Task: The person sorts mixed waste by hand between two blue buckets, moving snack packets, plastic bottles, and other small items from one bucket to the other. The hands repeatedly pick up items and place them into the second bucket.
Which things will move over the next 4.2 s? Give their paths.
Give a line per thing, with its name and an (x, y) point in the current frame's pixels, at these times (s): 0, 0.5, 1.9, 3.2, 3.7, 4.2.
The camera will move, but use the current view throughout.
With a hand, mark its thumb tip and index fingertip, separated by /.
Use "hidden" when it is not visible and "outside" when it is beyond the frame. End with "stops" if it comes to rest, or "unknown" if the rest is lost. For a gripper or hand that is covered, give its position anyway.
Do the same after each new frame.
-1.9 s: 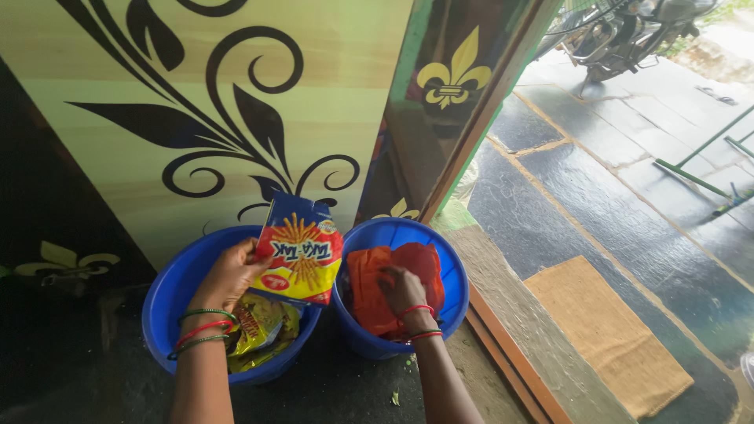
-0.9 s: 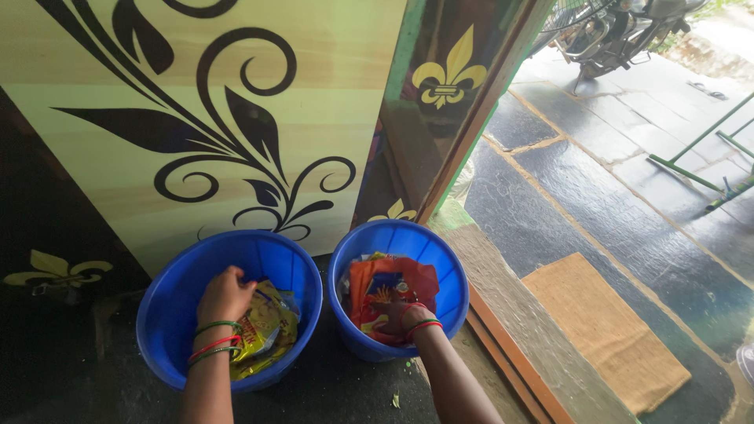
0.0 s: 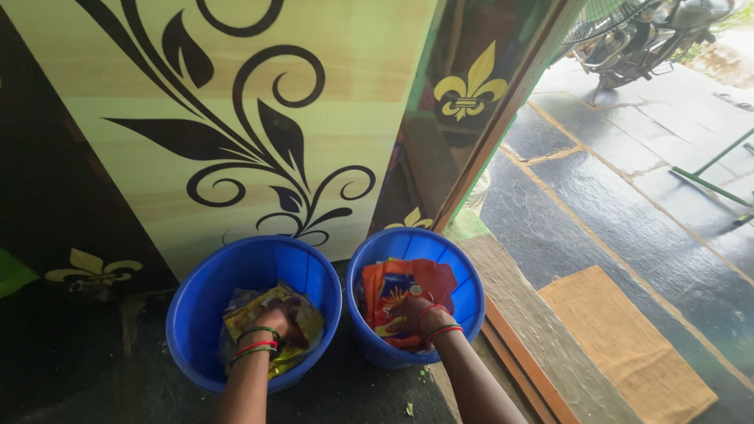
blue, red and yellow Taka Tak packet: (397, 300) (391, 319) (391, 319) hidden hidden hidden
small crumpled yellow wrapper: (262, 316) (297, 289) (415, 278) (391, 306) (406, 296) hidden
yellow Hyderabadi Hungama snack packet: (297, 330) (297, 330) (280, 333) (282, 304) (340, 274) (406, 301)
left hand: (302, 346)/(295, 300) (271, 278)/(269, 257) (269, 291)/(258, 282) (260, 296)/(240, 276) (318, 256)/(307, 231) (338, 268)/(322, 253)
right hand: (390, 333)/(387, 313) (381, 279)/(381, 268) (381, 309)/(393, 277) (378, 311)/(379, 302) (406, 284)/(397, 280) (433, 298)/(448, 273)

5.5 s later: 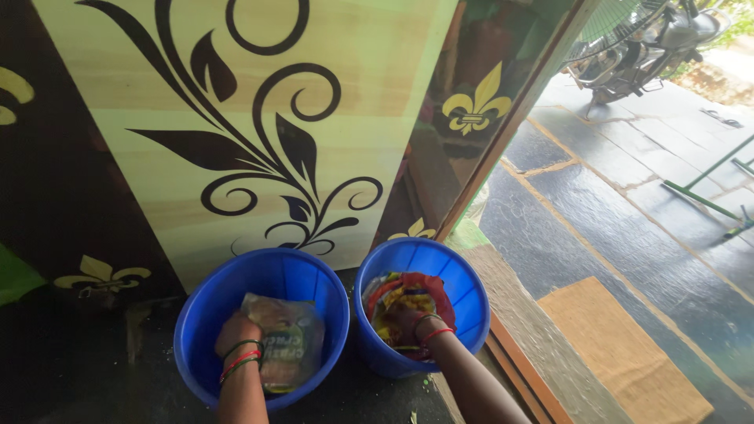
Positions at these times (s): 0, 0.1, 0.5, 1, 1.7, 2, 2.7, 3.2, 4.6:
flat clear plastic pouch: (283, 336) (285, 330) (287, 297) (370, 263) (437, 269) (433, 285) stops
green Crazy Cracks snack packet: (280, 345) (281, 342) (285, 312) (367, 278) (359, 293) (373, 269) (425, 322) (402, 315) (410, 312)
purple and orange Evita snack packet: hidden hidden hidden (327, 343) (327, 343) (327, 343) (327, 343) (295, 339) (298, 335)
left hand: (250, 320)/(245, 319) (250, 312)/(246, 308) (265, 276)/(252, 266) (319, 251)/(313, 243) (325, 280)/(314, 259) (327, 262)/(315, 243) (304, 265)/(291, 258) (271, 319)/(261, 319) (301, 332)/(284, 306)
right hand: (397, 344)/(382, 317) (398, 336)/(390, 311) (404, 301)/(406, 287) (391, 285)/(386, 280) (463, 280)/(462, 277) (451, 299)/(469, 278) (405, 335)/(408, 293) (394, 331)/(392, 301) (407, 337)/(405, 291)

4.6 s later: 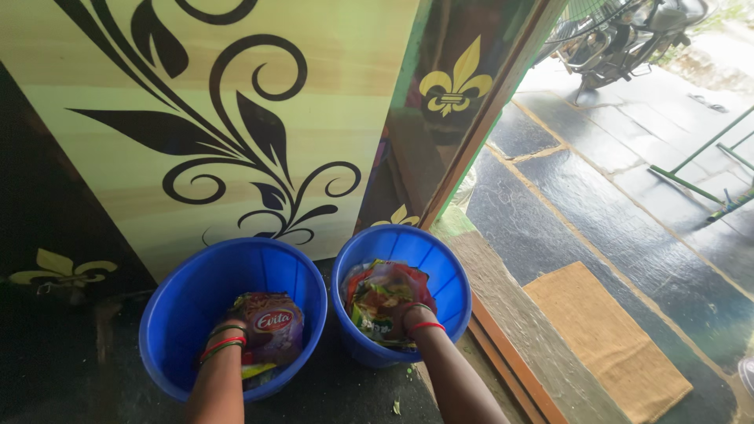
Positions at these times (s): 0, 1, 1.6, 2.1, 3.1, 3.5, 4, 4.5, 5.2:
purple and orange Evita snack packet: (271, 327) (285, 256) (400, 286) (396, 298) (397, 319) hidden hidden hidden hidden
yellow and white snack packet: hidden (252, 346) (252, 346) (251, 334) (346, 269) (394, 296) (391, 307) (385, 305) (396, 296)
crumpled translucent white plastic bag: hidden hidden hidden hidden (263, 352) (263, 352) (262, 353) (266, 361) (324, 278)
left hand: (279, 324)/(262, 297) (265, 258)/(261, 245) (290, 294)/(266, 276) (270, 313)/(279, 296) (320, 270)/(308, 220) (271, 289)/(256, 272) (274, 333)/(260, 303) (262, 360)/(262, 333) (315, 267)/(301, 269)
right hand: (387, 330)/(387, 283) (375, 275)/(375, 266) (409, 291)/(417, 263) (375, 312)/(379, 291) (397, 270)/(393, 252) (422, 280)/(441, 256) (388, 336)/(364, 313) (386, 339)/(366, 321) (377, 278)/(374, 261)

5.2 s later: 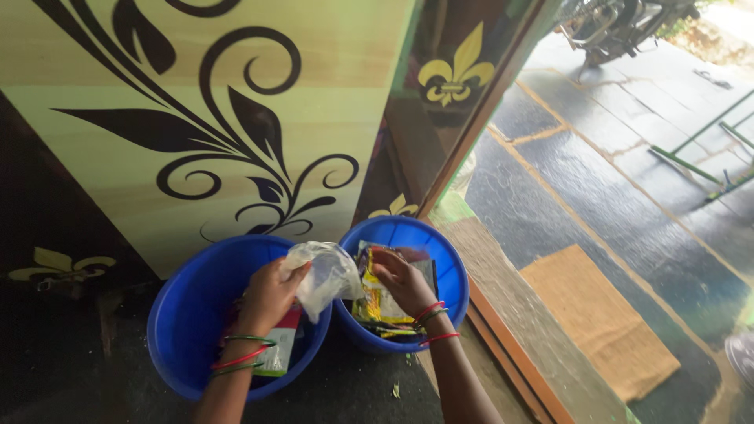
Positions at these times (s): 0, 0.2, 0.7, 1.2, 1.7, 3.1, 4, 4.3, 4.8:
crumpled translucent white plastic bag: (323, 273) (354, 265) (364, 286) (366, 308) (355, 303) (339, 309) stops
lime green and red Taka Tak packet: (271, 344) (271, 344) (264, 333) (242, 335) (231, 297) (374, 294) stops
small clear bottle with green label: hidden hidden hidden hidden (275, 330) (261, 319) (341, 271) (375, 268) (363, 301)
left hand: (313, 262)/(299, 262) (343, 264)/(329, 257) (294, 349)/(282, 310) (291, 316)/(270, 314) (234, 285)/(235, 287) (280, 305)/(270, 312) (322, 309)/(319, 273) (315, 299)/(307, 274) (260, 318)/(249, 305)
right hand: (375, 270)/(372, 253) (366, 271)/(369, 256) (371, 298)/(371, 271) (368, 334)/(352, 310) (371, 317)/(366, 282) (364, 337)/(347, 303) (352, 283)/(351, 270) (395, 276)/(408, 254) (378, 320)/(369, 298)

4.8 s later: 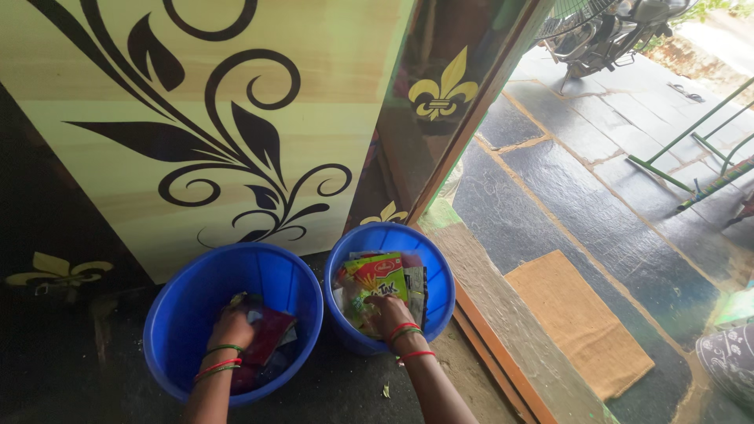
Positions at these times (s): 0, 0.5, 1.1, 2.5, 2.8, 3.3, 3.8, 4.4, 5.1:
small clear bottle with white label and green cap: (251, 314) (250, 324) (302, 278) (390, 286) (396, 279) (396, 279) (396, 279) hidden hidden
shiny red wrapper: (266, 337) (266, 337) (266, 337) (260, 337) (262, 334) (268, 332) (271, 298) (363, 276) (393, 274)
left hand: (259, 319)/(248, 306) (261, 314)/(251, 309) (295, 312)/(289, 309) (242, 318)/(234, 313) (249, 318)/(244, 314) (253, 314)/(250, 312) (246, 297)/(242, 282) (322, 283)/(323, 264) (270, 293)/(259, 285)
right hand: (375, 320)/(366, 299) (362, 314)/(358, 301) (366, 296)/(364, 285) (399, 295)/(401, 286) (398, 287)/(399, 278) (389, 297)/(387, 289) (378, 295)/(375, 286) (381, 289)/(382, 268) (376, 302)/(383, 280)

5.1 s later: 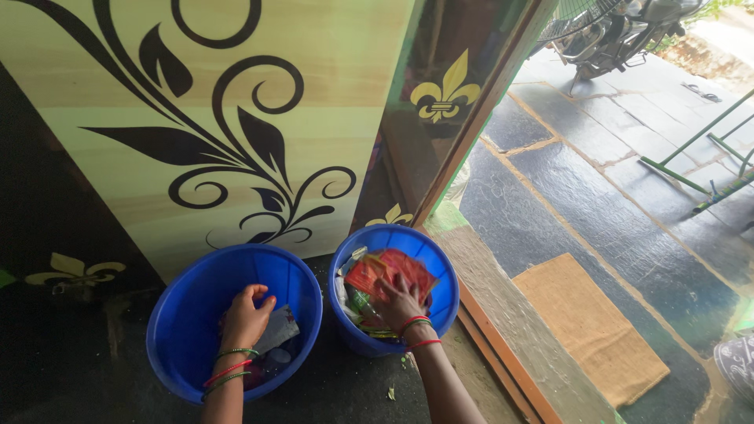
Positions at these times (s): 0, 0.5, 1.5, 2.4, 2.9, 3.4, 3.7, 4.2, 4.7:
small yellow-edged printed sachet: (233, 313) (232, 312) (271, 300) (374, 290) (372, 284) (364, 282) stops
flat pale beige pouch: (277, 331) (277, 331) (277, 331) (277, 331) (275, 324) (264, 330) (266, 326) (288, 284) (386, 294)
left hand: (273, 297)/(263, 290) (229, 312)/(228, 310) (252, 301)/(258, 299) (283, 301)/(277, 290) (266, 327)/(253, 317) (261, 335)/(258, 327) (263, 328)/(263, 322) (270, 290)/(272, 281) (261, 311)/(254, 299)
right hand: (377, 306)/(385, 284) (361, 297)/(359, 287) (292, 339)/(297, 308) (393, 285)/(398, 275) (359, 310)/(367, 287) (304, 342)/(298, 333) (303, 345)/(298, 339) (325, 299)/(342, 270) (389, 293)/(396, 270)

